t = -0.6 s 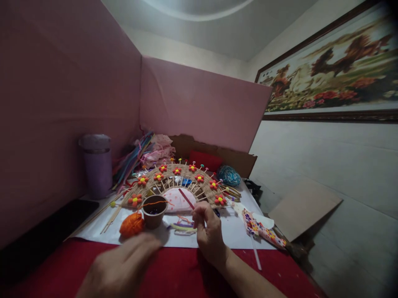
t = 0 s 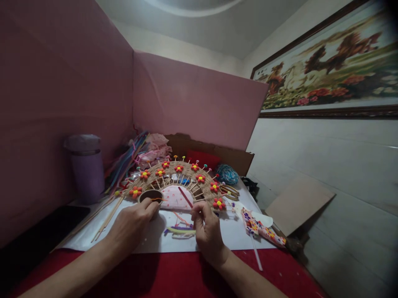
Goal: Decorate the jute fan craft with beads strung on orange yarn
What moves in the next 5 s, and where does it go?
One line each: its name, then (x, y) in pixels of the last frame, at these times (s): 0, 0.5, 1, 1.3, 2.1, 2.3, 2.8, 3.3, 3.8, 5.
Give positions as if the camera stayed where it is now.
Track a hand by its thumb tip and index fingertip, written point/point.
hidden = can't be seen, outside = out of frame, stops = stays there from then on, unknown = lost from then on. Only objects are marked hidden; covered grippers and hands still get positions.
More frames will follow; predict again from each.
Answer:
thin red plastic strip: (186, 198) (191, 187) (192, 189) (192, 193) (192, 194) (190, 193) (186, 192) (182, 195) (192, 195) (194, 194)
left hand: (148, 211)/(154, 215) (192, 187)/(192, 196) (183, 206)/(187, 206) (174, 214)/(182, 212) (178, 210)/(186, 207) (182, 207)/(188, 203) (187, 205)/(188, 206) (184, 203)/(187, 207) (187, 205)/(188, 209) (189, 206)/(187, 211)
right hand: (197, 212)/(193, 215) (194, 194)/(193, 199) (197, 195)/(197, 201) (194, 198)/(194, 201) (194, 200)/(194, 204) (194, 201)/(194, 205) (191, 204)/(190, 207) (192, 201)/(191, 209) (189, 202)/(190, 209) (189, 204)/(193, 212)

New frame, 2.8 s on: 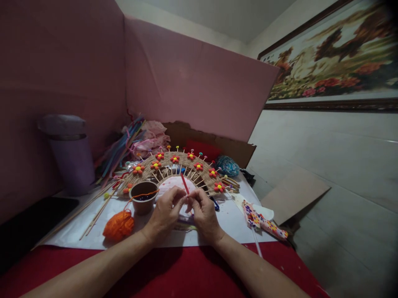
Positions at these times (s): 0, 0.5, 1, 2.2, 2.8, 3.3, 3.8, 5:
thin red plastic strip: (185, 185) (181, 187) (191, 187) (195, 187) (196, 186) (195, 188) (194, 189) (187, 186)
left hand: (186, 198)/(187, 199) (183, 196)/(186, 200) (187, 198)/(187, 202) (188, 199)/(186, 204) (187, 198)/(188, 204) (186, 199)/(186, 204) (188, 196)/(190, 201) (189, 196)/(183, 206)

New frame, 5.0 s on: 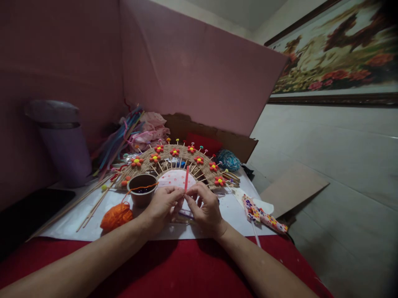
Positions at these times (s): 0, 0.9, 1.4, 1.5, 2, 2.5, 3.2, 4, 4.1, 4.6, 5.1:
thin red plastic strip: (187, 180) (188, 179) (184, 182) (184, 180) (188, 182) (188, 194) (194, 184) (203, 191) (205, 196) (205, 194) (201, 194)
left hand: (188, 190)/(182, 200) (191, 191)/(187, 199) (191, 191)/(185, 200) (191, 191)/(186, 199) (192, 196)/(187, 203) (188, 198)/(190, 198) (190, 197)/(188, 203) (191, 187)/(183, 200) stops

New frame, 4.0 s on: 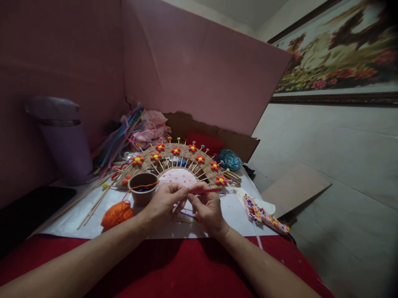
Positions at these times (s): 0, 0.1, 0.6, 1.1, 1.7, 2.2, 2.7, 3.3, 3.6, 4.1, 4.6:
thin red plastic strip: (205, 190) (206, 195) (207, 193) (202, 193) (200, 194) (198, 193) (204, 197) (203, 199) stops
left hand: (192, 186)/(184, 199) (192, 186)/(184, 199) (192, 189)/(187, 199) (190, 191)/(185, 199) (192, 190)/(186, 203) (191, 190)/(188, 199) (192, 191)/(188, 197) (193, 191)/(187, 197) (191, 192)/(188, 196) (188, 193)/(185, 200) (185, 194)/(185, 201)

